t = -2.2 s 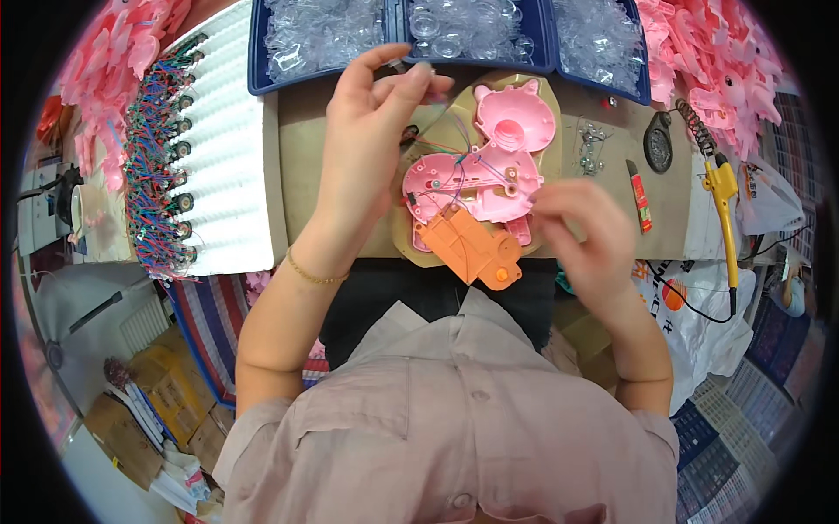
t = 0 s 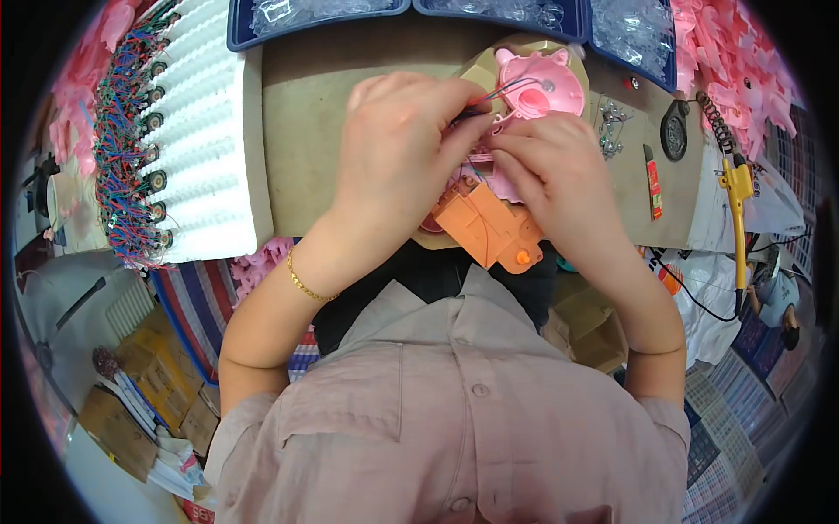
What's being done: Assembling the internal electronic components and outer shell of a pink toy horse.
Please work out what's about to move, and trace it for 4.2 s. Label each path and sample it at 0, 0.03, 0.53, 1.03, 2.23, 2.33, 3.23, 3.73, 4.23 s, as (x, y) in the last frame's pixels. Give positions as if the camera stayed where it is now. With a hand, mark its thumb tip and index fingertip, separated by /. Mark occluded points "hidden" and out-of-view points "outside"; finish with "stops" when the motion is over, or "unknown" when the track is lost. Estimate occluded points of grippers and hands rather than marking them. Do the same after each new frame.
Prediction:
orange gearbox module: (488, 228) (488, 228) (488, 228) (488, 228) (493, 167) (501, 170) (521, 157) (515, 161) (515, 161)
small round wired speaker: (406, 102) (406, 102) (406, 102) (406, 102) (406, 102) (406, 102) (406, 102) (470, 101) (542, 107)
colored wire harness with LED: (505, 90) (503, 87) (514, 82) (527, 86) (460, 74) (460, 74) (460, 74) (456, 64) (524, 153)
left hand: (483, 121)/(474, 105) (484, 121)/(474, 105) (488, 123)/(480, 100) (500, 119)/(491, 98) (410, 221)/(435, 179) (414, 223)/(440, 180) (499, 192)/(506, 148) (429, 129)/(415, 105) (474, 162)/(495, 145)
right hand: (504, 160)/(501, 145) (505, 160)/(503, 144) (504, 157)/(504, 143) (502, 151)/(498, 141) (531, 206)/(501, 131) (528, 209)/(512, 136) (550, 185)/(562, 141) (555, 84)/(537, 81) (605, 126)/(589, 96)

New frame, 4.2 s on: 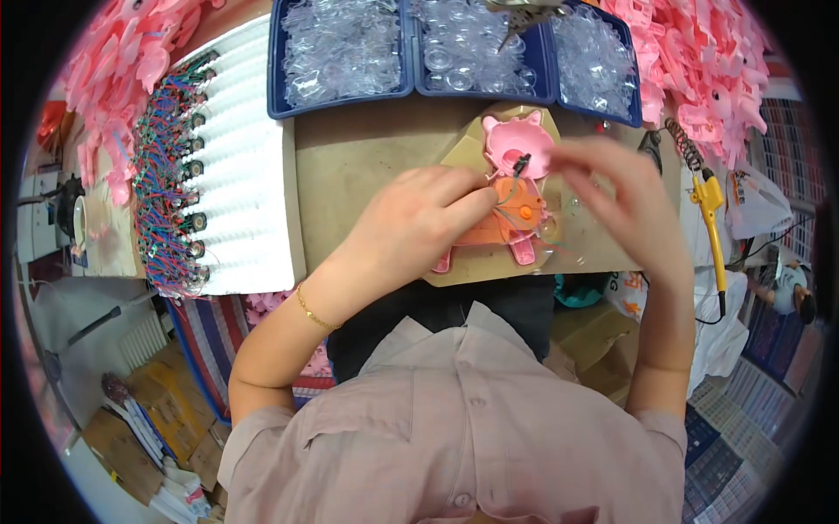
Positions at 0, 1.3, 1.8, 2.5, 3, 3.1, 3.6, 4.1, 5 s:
colored wire harness with LED: (505, 203) (488, 181) (489, 181) (503, 213) (518, 212) (494, 210) (533, 247) (497, 213) (486, 211)
left hand: (469, 214)/(484, 198) (465, 195)/(467, 183) (466, 197)/(464, 185) (458, 240)/(475, 222) (473, 239)/(490, 212) (494, 232)/(508, 202) (506, 241)/(523, 220) (477, 242)/(500, 218) (482, 264)/(499, 238)
right hand: (567, 173)/(553, 151) (521, 166)/(521, 153) (522, 166)/(514, 146) (523, 239)/(526, 215) (555, 238)/(557, 218) (550, 270)/(554, 249) (564, 244)/(565, 241) (544, 273)/(551, 268) (546, 223)/(548, 212)

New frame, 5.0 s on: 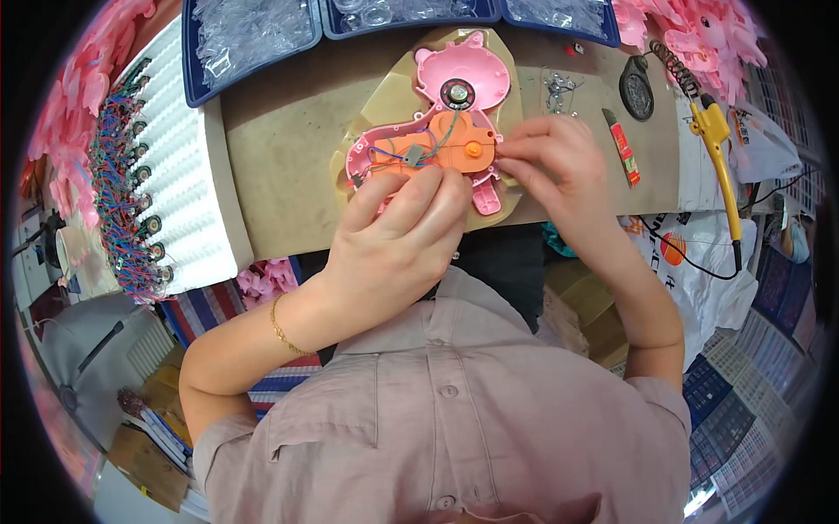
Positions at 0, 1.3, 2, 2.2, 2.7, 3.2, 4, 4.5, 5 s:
clear round plastic cap: hidden outside (551, 60) (551, 169) (506, 166) (506, 166) hidden hidden hidden
pink horse shell half with blue lever: hidden hidden hidden (91, 78) (309, 164) (262, 199) (356, 133) (385, 141) (390, 137)
left hand: (433, 220)/(448, 186) (302, 159)/(299, 67) unknown
right hand: (509, 162)/(510, 149) outside (552, 81)/(545, 45) (544, 191)/(545, 151) (507, 184)/(525, 119) (365, 332)/(331, 331) (453, 205)/(448, 188) (422, 179)/(424, 161) (426, 184)/(432, 173)

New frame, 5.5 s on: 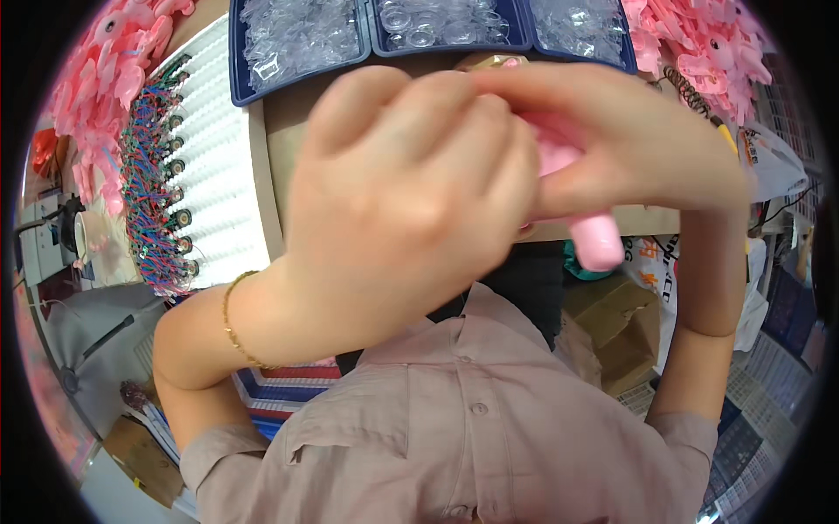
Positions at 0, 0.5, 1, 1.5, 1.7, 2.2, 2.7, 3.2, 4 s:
colored wire harness with LED: hidden (477, 158) (455, 164) hidden hidden hidden hidden hidden hidden
pink horse shell half with blue lever: (557, 157) (537, 145) (522, 138) (475, 157) (477, 155) (470, 157) (495, 153) (487, 153) (501, 143)
left hand: (471, 177)/(500, 131) (453, 210)/(465, 174) (464, 231)/(462, 211) (381, 236)/(379, 219) (396, 216)/(392, 189) (397, 219)/(392, 194) (471, 213)/(510, 118) (465, 210)/(504, 135) (476, 202)/(494, 137)
right hand: (532, 195)/(481, 127) (514, 175)/(485, 135) (485, 169)/(476, 116) (500, 205)/(439, 136) (504, 206)/(445, 133) (493, 208)/(438, 138) (564, 206)/(559, 200) (551, 196)/(535, 201) outside/(549, 2)

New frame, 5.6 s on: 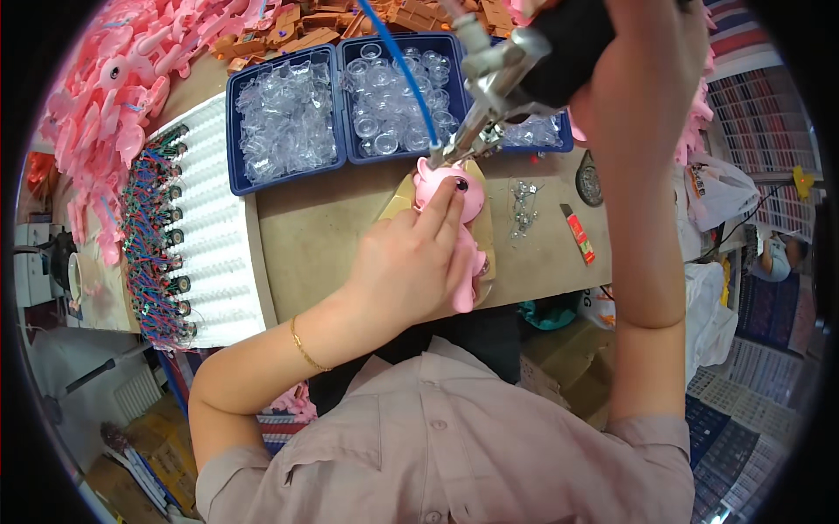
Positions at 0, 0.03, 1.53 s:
black pneumatic screwdriver: (544, 63) (561, 58) (581, 416)
left hand: (456, 257)/(452, 201) (452, 255)/(451, 199) (439, 243)/(450, 198)

